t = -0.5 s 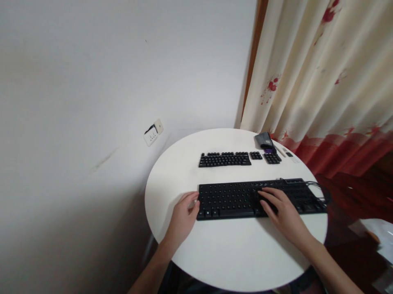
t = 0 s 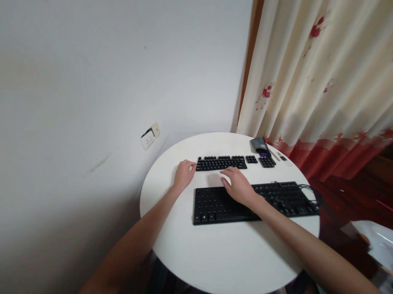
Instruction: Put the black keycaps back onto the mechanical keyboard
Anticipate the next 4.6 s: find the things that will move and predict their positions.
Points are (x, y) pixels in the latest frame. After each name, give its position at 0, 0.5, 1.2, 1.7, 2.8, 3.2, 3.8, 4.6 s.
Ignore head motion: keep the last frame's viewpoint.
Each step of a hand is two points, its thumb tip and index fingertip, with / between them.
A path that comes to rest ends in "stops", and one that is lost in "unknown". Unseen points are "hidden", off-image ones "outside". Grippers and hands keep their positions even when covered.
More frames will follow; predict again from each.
wide black keycap: hidden (198, 170) (198, 175) (198, 175) (195, 201) (200, 211) (200, 213) hidden
black keycap: hidden (203, 169) (205, 179) (215, 184) (216, 185) (216, 186) stops
left hand: (194, 167)/(197, 166) (198, 173)/(200, 167) (198, 174)/(199, 174) (197, 177)/(199, 175) (193, 205)/(195, 202) (199, 211)/(201, 210) (198, 212)/(203, 213) (204, 224)/(208, 212)
right hand: (223, 179)/(219, 174) (206, 172)/(205, 170) (206, 180)/(207, 181) (214, 185)/(213, 185) (217, 187)/(216, 187) (216, 189)/(214, 188) (216, 189)/(214, 188) (214, 191)/(211, 190)

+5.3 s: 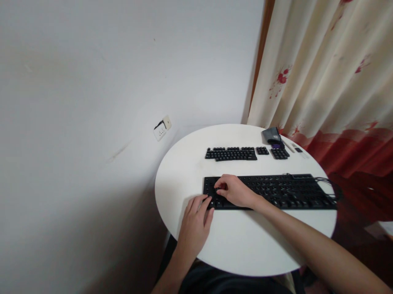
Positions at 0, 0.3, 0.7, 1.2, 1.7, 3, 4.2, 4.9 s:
black keycap: (216, 189) (216, 194) stops
left hand: (211, 209)/(214, 198) (211, 210)/(214, 198) (211, 209)/(213, 198) (212, 210)/(214, 199) (213, 212)/(217, 199) (213, 209)/(216, 198) (208, 167)/(211, 162) (220, 159)/(221, 158)
right hand: (219, 191)/(216, 190) (218, 196)/(215, 196) (217, 196)/(217, 198) (220, 197)/(216, 201) (224, 193)/(216, 199) (225, 192)/(218, 199) (236, 171)/(229, 174) (245, 160)/(239, 162)

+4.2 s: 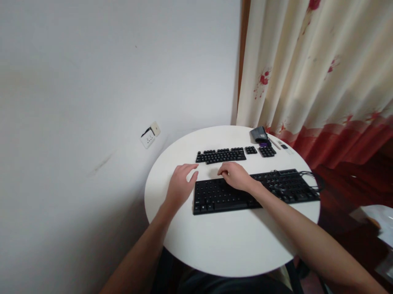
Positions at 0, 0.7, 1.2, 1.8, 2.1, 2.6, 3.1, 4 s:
black keycap: hidden (211, 161) (212, 164) (217, 170) (216, 170) (215, 173) (216, 172) (215, 169)
left hand: (197, 172)/(200, 167) (211, 162)/(212, 161) (211, 166)/(212, 165) (218, 172)/(221, 170) (217, 172)/(220, 169) (216, 174)/(217, 173) (217, 174)/(219, 174) (216, 172)/(217, 169)
right hand: (225, 173)/(218, 176) (234, 161)/(228, 163) (234, 162)/(228, 165) (224, 170)/(221, 170) (222, 173)/(218, 176) (223, 171)/(222, 172) (222, 171)/(223, 170) (223, 168)/(219, 166)

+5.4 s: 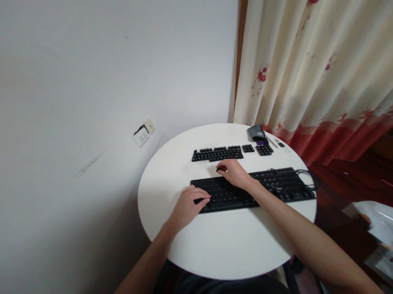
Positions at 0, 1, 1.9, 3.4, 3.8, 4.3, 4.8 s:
black keyboard with cable: (249, 190) (249, 190) (249, 190) (249, 190) (249, 190) (245, 191) (237, 193)
black keycap: (218, 170) (213, 195) (213, 200) hidden hidden hidden hidden
left hand: (210, 199)/(212, 199) (207, 204)/(213, 199) (207, 203)/(213, 200) (190, 194)/(194, 191) (212, 211)/(215, 197) (207, 210)/(214, 200) (198, 211)/(204, 201)
right hand: (218, 171)/(216, 170) (214, 194)/(212, 194) (215, 201)/(213, 201) (226, 183)/(219, 186) stops

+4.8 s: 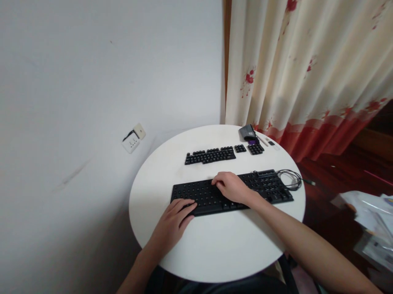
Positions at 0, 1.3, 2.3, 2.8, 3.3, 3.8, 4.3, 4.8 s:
black keycap: hidden (204, 163) (205, 167) (203, 171) (198, 198) (199, 203) stops
black keycap: hidden hidden (208, 169) (209, 187) (209, 190) (203, 202) stops
left hand: (192, 215)/(197, 205) (204, 165)/(205, 161) (204, 167)/(206, 168) (204, 171)/(205, 171) (199, 199)/(200, 201) (199, 205)/(200, 207) stops
right hand: (220, 183)/(212, 186) (219, 170)/(214, 166) (209, 167)/(209, 169) (210, 187)/(209, 187) (210, 191)/(209, 191) (204, 205)/(202, 205) (204, 204)/(202, 205) (204, 205)/(204, 209)

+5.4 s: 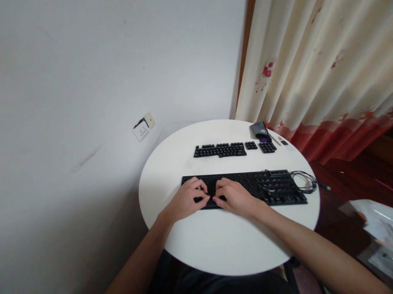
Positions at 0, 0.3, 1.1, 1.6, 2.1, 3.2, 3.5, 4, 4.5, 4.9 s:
black keycap: hidden hidden hidden hidden hidden (220, 156) (219, 157) (209, 169) (208, 169) (214, 182)
black keycap: hidden hidden hidden hidden hidden hidden (225, 154) (224, 156) (224, 156) (223, 171)
left hand: (208, 196)/(208, 202) (203, 186)/(205, 190) (217, 168)/(218, 172) (220, 187)/(220, 191) (220, 178)/(220, 183) (221, 158)/(222, 156) (219, 160)/(220, 159) (212, 170)/(212, 170) (210, 170)/(210, 170) (216, 185)/(218, 183)
right hand: (214, 199)/(218, 204) (222, 179)/(220, 184) (241, 163)/(234, 161) (239, 164)/(233, 163) (239, 163)/(233, 163) (236, 157)/(231, 157) (229, 154)/(224, 154) (228, 157)/(224, 157) (225, 157)/(224, 157) (225, 173)/(223, 172)

